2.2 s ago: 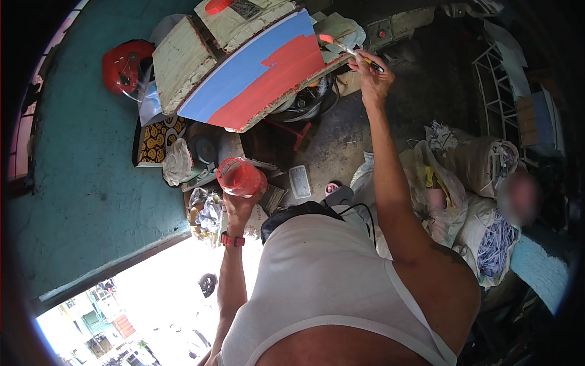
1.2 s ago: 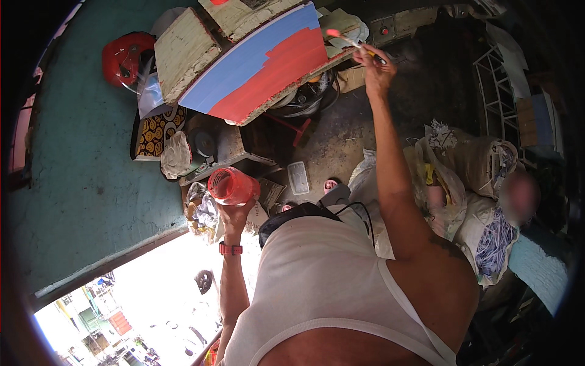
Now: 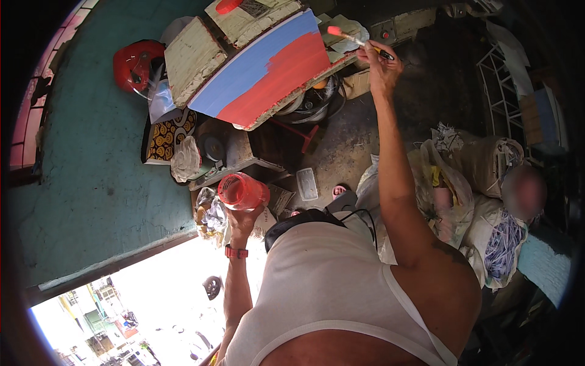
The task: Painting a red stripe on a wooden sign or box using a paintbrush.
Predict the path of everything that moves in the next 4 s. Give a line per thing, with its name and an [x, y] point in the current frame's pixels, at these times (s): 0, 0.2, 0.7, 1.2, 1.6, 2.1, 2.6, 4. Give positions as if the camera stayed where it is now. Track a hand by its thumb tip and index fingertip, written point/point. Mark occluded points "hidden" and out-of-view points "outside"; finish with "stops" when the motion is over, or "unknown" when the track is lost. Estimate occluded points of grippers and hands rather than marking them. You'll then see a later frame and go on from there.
paintbrush with yellow and black handle: [360, 43] [323, 59] [351, 44] [345, 48] [326, 54] [281, 76] [280, 68] [280, 76]
right hand: [369, 44]/[369, 41] [331, 52]/[333, 54] [363, 38]/[362, 44] [357, 45]/[357, 51] [335, 47]/[334, 53] [291, 74]/[286, 72] [287, 62]/[285, 61] [289, 73]/[293, 72]

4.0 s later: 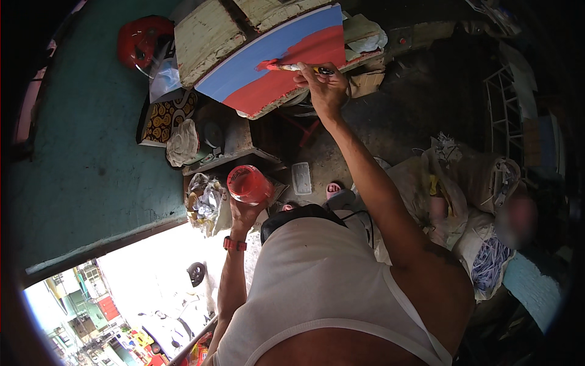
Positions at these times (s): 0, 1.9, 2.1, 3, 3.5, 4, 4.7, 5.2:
paintbrush with yellow and black handle: [298, 68] [345, 64] [370, 49] [309, 70] [282, 97] [353, 63] [248, 130] [268, 170]
clear jar of red paint: [250, 186] [247, 194] [248, 188] [237, 201] [245, 196] [237, 202] [227, 194] [216, 204]
left hand: [272, 200]/[247, 176] [271, 208]/[248, 183] [273, 201]/[249, 176] [259, 217]/[237, 191] [266, 215]/[245, 186] [258, 217]/[238, 192] [248, 212]/[225, 184] [232, 219]/[216, 194]
right hand: [307, 65]/[312, 65] [367, 58]/[367, 60] [377, 50]/[378, 52] [317, 72]/[316, 75] [282, 101]/[283, 104] [356, 67]/[354, 69] [250, 130]/[252, 131] [272, 168]/[279, 168]

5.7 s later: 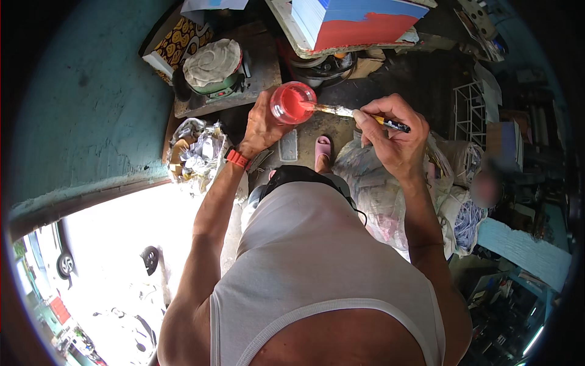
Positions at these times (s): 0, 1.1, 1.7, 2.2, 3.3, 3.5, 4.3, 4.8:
paintbrush with yellow and black handle: [353, 113] [321, 112] [364, 70] [364, 64] [370, 58] [372, 55] [358, 43] [378, 34]
clear jar of red paint: [292, 103] [307, 110] [326, 78] [331, 71] [329, 65] [331, 63] [323, 67] [297, 92]
left hand: [295, 122]/[281, 91] [302, 121]/[296, 87] [323, 94]/[315, 63] [328, 86]/[321, 56] [336, 84]/[322, 55] [324, 60]/[324, 53] [338, 84]/[317, 59] [313, 107]/[290, 84]
right hand: [358, 114]/[366, 114] [317, 112]/[323, 107] [369, 65]/[369, 69] [371, 71]/[367, 60] [388, 59]/[385, 59] [390, 60]/[386, 55] [381, 50]/[377, 48] [387, 40]/[387, 36]

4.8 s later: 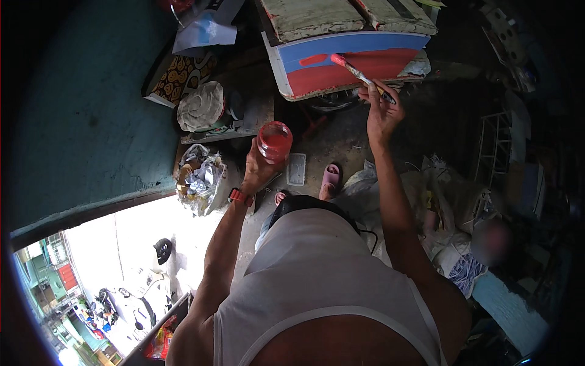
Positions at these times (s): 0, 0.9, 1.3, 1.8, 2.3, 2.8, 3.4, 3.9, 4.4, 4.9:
paintbrush with yellow and black handle: [362, 78] [356, 86] [337, 91] [333, 87] [338, 92] [373, 91] [382, 79] [391, 82] [321, 97] [293, 103]
clear jar of red paint: [274, 143] [224, 184] [209, 192] [205, 191] [208, 190] [206, 191] [212, 186] [214, 181] [217, 179] [213, 184]
left hand: [289, 160]/[269, 133] [239, 200]/[221, 175] [226, 208]/[210, 185] [222, 205]/[206, 184] [225, 205]/[210, 183] [222, 207]/[202, 181] [226, 204]/[210, 177] [228, 199]/[212, 171] [231, 199]/[216, 170] [229, 202]/[214, 175]
right hand: [372, 86]/[373, 80] [361, 91]/[360, 94] [336, 95]/[336, 96] [332, 93]/[332, 93] [334, 97]/[333, 98] [370, 95]/[369, 95] [385, 84]/[383, 85] [391, 85]/[389, 85] [324, 98]/[324, 100] [302, 104]/[301, 106]

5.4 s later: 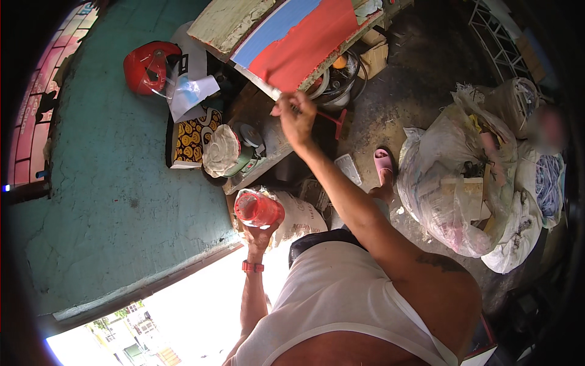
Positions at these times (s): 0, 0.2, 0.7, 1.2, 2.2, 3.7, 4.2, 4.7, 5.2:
paintbrush with yellow and black handle: [281, 97] [297, 85] [279, 110] [292, 70] outside [365, 8] [317, 30] [367, 11] [305, 58]
clear jar of red paint: [259, 210] [256, 208] [256, 208] [267, 202] [292, 187] hidden [296, 181] [292, 191] [270, 202]
right hand: [285, 94]/[286, 97] [302, 86]/[302, 88] [285, 107]/[286, 111] [297, 64]/[296, 66] outside [375, 6]/[370, 4] [324, 31]/[321, 28] [367, 18]/[370, 14] [310, 68]/[312, 60]

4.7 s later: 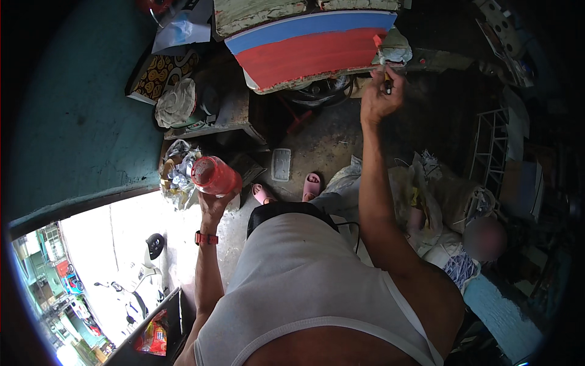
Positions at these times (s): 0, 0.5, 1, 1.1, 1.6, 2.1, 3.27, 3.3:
paintbrush with yellow and black handle: [383, 63] [290, 74] [224, 96] [248, 88] [235, 106] [251, 97] [282, 72] [290, 70]
clear jar of red paint: [217, 177] [194, 178] [179, 179] [175, 182] [172, 184] [175, 179] [181, 175] [181, 175]
left hand: [237, 192]/[216, 170] [215, 196]/[196, 171] [196, 198]/[178, 170] [191, 199]/[175, 171] [187, 201]/[172, 177] [189, 195]/[174, 172] [197, 196]/[181, 170] [199, 195]/[183, 169]
right hand: [378, 68]/[383, 67] [288, 85]/[294, 80] [226, 103]/[229, 99] [246, 96]/[250, 93] [235, 109]/[239, 107] [253, 101]/[254, 98] [292, 81]/[293, 76] [302, 78]/[302, 73]

